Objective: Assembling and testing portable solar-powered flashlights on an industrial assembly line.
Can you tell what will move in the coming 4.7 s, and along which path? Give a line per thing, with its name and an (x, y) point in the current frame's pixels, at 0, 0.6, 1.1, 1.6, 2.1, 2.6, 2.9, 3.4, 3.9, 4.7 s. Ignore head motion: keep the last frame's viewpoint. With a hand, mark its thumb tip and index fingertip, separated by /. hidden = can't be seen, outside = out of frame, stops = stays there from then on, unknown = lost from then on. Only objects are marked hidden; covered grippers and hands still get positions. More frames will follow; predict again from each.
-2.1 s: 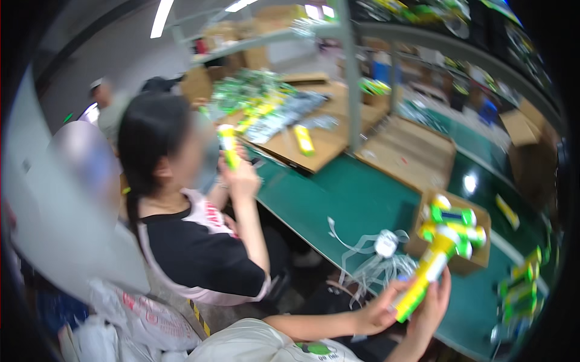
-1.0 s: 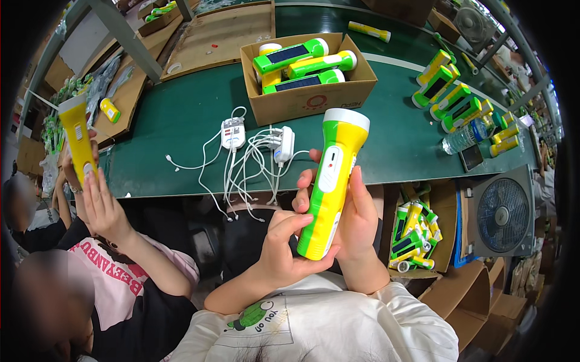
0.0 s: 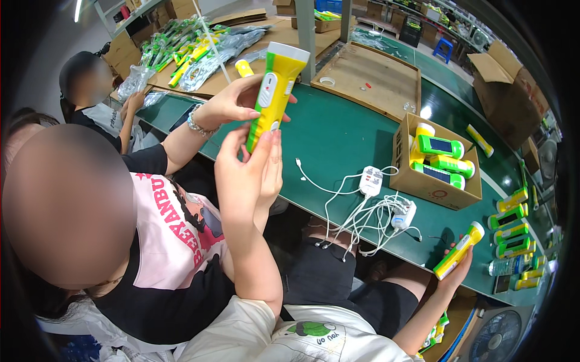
green and yellow solar flashlight: (459, 251) (463, 254) (461, 246) (507, 218) (520, 227) (499, 252) (473, 263) (460, 273) (443, 265) (458, 286)
green and yellow solar flashlight: (274, 97) (304, 118) (287, 105) (267, 118) stops
left hand: (265, 134)/(253, 127) (308, 169)/(281, 162) (263, 150)/(250, 141) (391, 272)/(396, 268) (397, 295)/(402, 292) (441, 306)/(452, 265) (435, 296)/(445, 275) (427, 285)/(422, 255) (418, 273)/(434, 286) (369, 317)/(415, 285)
right hand: (473, 246)/(464, 235) (474, 249)/(465, 237) (478, 242)/(464, 233) (519, 210)/(511, 203) (529, 215)/(524, 207) (517, 249)/(510, 229) (493, 259)/(487, 234) (468, 292)/(469, 249) (454, 252)/(468, 249) (484, 292)/(475, 260)

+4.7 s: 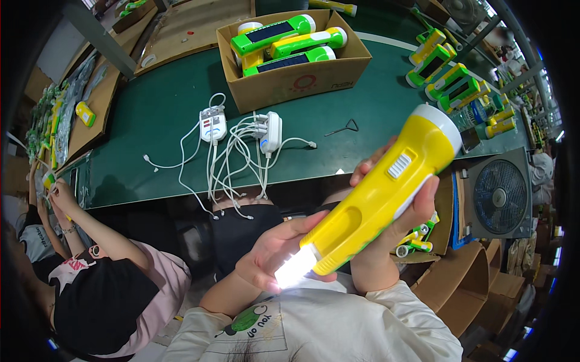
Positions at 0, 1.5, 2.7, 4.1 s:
green and yellow solar flashlight: (385, 190) (207, 215) (107, 236) (136, 171)
small black screwdriver key with triangular handle: (343, 129) (343, 129) hidden (191, 214)
left hand: (272, 288)/(324, 212) (233, 253)/(197, 228) (106, 269)/(121, 222) (130, 190)/(152, 156)
right hand: (441, 181)/(396, 137) (333, 141)/(336, 124) (379, 132)/(378, 129) (198, 213)/(196, 204)

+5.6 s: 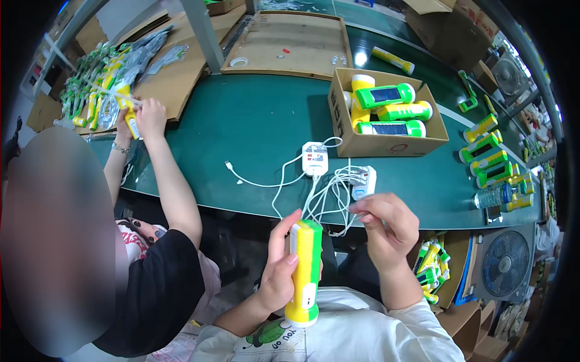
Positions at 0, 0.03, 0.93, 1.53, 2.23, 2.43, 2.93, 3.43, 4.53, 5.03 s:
green and yellow solar flashlight: (304, 272) (302, 273) (299, 287) (318, 291) (307, 287) (302, 294) (294, 278) (290, 286) (250, 272) (222, 283)
small black screwdriver key with triangular handle: (340, 211) (345, 218) (336, 235) (341, 246) (337, 237) (341, 248) (341, 244) (332, 253) (275, 242) (275, 251)
left hand: (298, 253)/(299, 215) (292, 251)/(293, 212) (294, 253)/(298, 224) (308, 271)/(310, 241) (289, 243)/(303, 227) (304, 256)/(310, 235) (324, 265)/(314, 235) (319, 273)/(311, 239) (263, 250)/(255, 228) (236, 262)/(250, 239)
right hand: (354, 214)/(361, 206) (354, 215)/(362, 206) (346, 234)/(347, 227) (354, 247)/(354, 238) (337, 255)/(349, 230) (348, 250)/(352, 244) (338, 254)/(347, 236) (341, 260)/(341, 248) (284, 242)/(284, 250) (287, 239)/(291, 263)

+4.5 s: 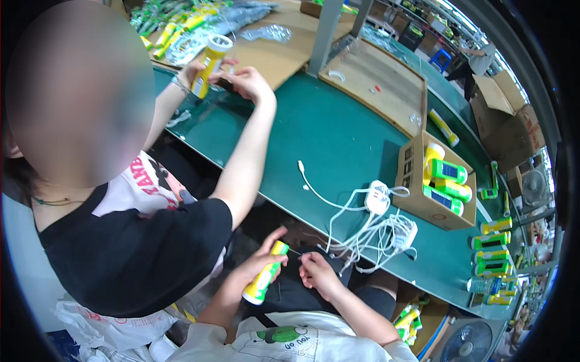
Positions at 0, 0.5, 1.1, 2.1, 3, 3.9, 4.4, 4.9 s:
green and yellow solar flashlight: (266, 273) (284, 285) (327, 246) (357, 90) (285, 60) (283, 57) (246, 42) (246, 42)
small black screwdriver key with triangular handle: (298, 254) (326, 266) (433, 250) (427, 249) (428, 249) (431, 225) (431, 241) (431, 249)
left hand: (285, 257)/(282, 233) (298, 265)/(309, 247) (255, 218)/(275, 177) (317, 78)/(316, 89) (262, 63)/(260, 69) (273, 69)/(261, 75) (338, 63)/(321, 52) (332, 207)/(337, 200)
right hand: (306, 258)/(303, 265) (339, 259)/(339, 282) (436, 256)/(432, 249) (429, 257)/(432, 252) (429, 255)/(431, 256) (358, 93)/(369, 99) (458, 237)/(460, 236) (483, 182)/(488, 173)

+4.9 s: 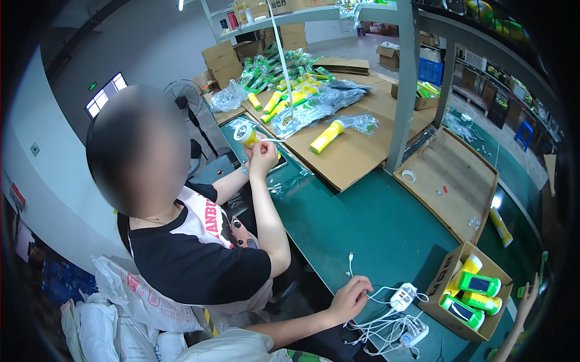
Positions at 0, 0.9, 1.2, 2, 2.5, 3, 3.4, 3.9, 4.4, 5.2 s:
green and yellow solar flashlight: (500, 227) (500, 227) (500, 227) (506, 231) (433, 331) (403, 330) (398, 342) (373, 331) outside outside
small black screwdriver key with triangular handle: (440, 351) (440, 351) (440, 351) (440, 351) (440, 351) (440, 351) (440, 351) (440, 351) outside outside
left hand: (364, 293)/(370, 288) (365, 296)/(368, 296) (346, 292)/(350, 293) (352, 296)/(351, 294) (393, 349)/(405, 312) (355, 324)/(370, 347) (350, 343)/outside (355, 349)/(382, 345) outside outside
right hand: (530, 285)/(537, 273) (512, 294)/(519, 288) (506, 278)/(517, 271) (518, 241)/(518, 232) (469, 343)/(472, 312) outside/(437, 310) (409, 360)/(420, 320) (440, 359)/(453, 355) outside outside

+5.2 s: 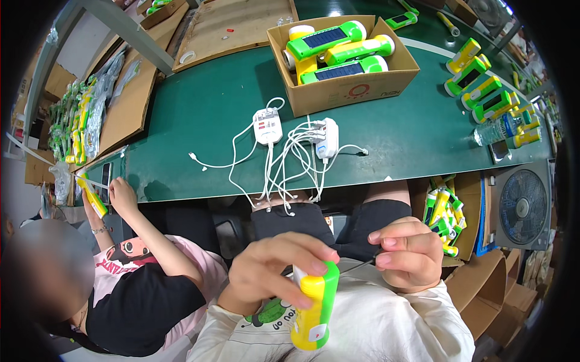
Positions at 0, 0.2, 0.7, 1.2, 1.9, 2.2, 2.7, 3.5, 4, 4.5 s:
green and yellow solar flashlight: (314, 305) (304, 285) (297, 245) (314, 250) (328, 245) (331, 243) (290, 223) (380, 169) (459, 95) (501, 51)
small black screwdriver key with triangular handle: (361, 263) (352, 246) (336, 223) (351, 232) (362, 220) (358, 256) (414, 166) (402, 140) (394, 125) (394, 125)
left hand: (304, 297)/(306, 300) (328, 283)/(326, 223) (313, 239)/(306, 214) (314, 229)/(328, 217) (336, 224)/(344, 211) (341, 264)/(352, 227) (267, 249)/(248, 202) (352, 213)/(346, 202) (377, 242)/(376, 235) (373, 239)/(373, 235)
right hand: (368, 256)/(375, 257) (367, 251)/(367, 253) (352, 222)/(341, 205) (362, 217)/(364, 245) (371, 211)/(363, 224) (362, 242)/(372, 265) (420, 163)/(414, 180) (411, 155)/(379, 143) (468, 77)/(451, 70) (501, 38)/(489, 33)

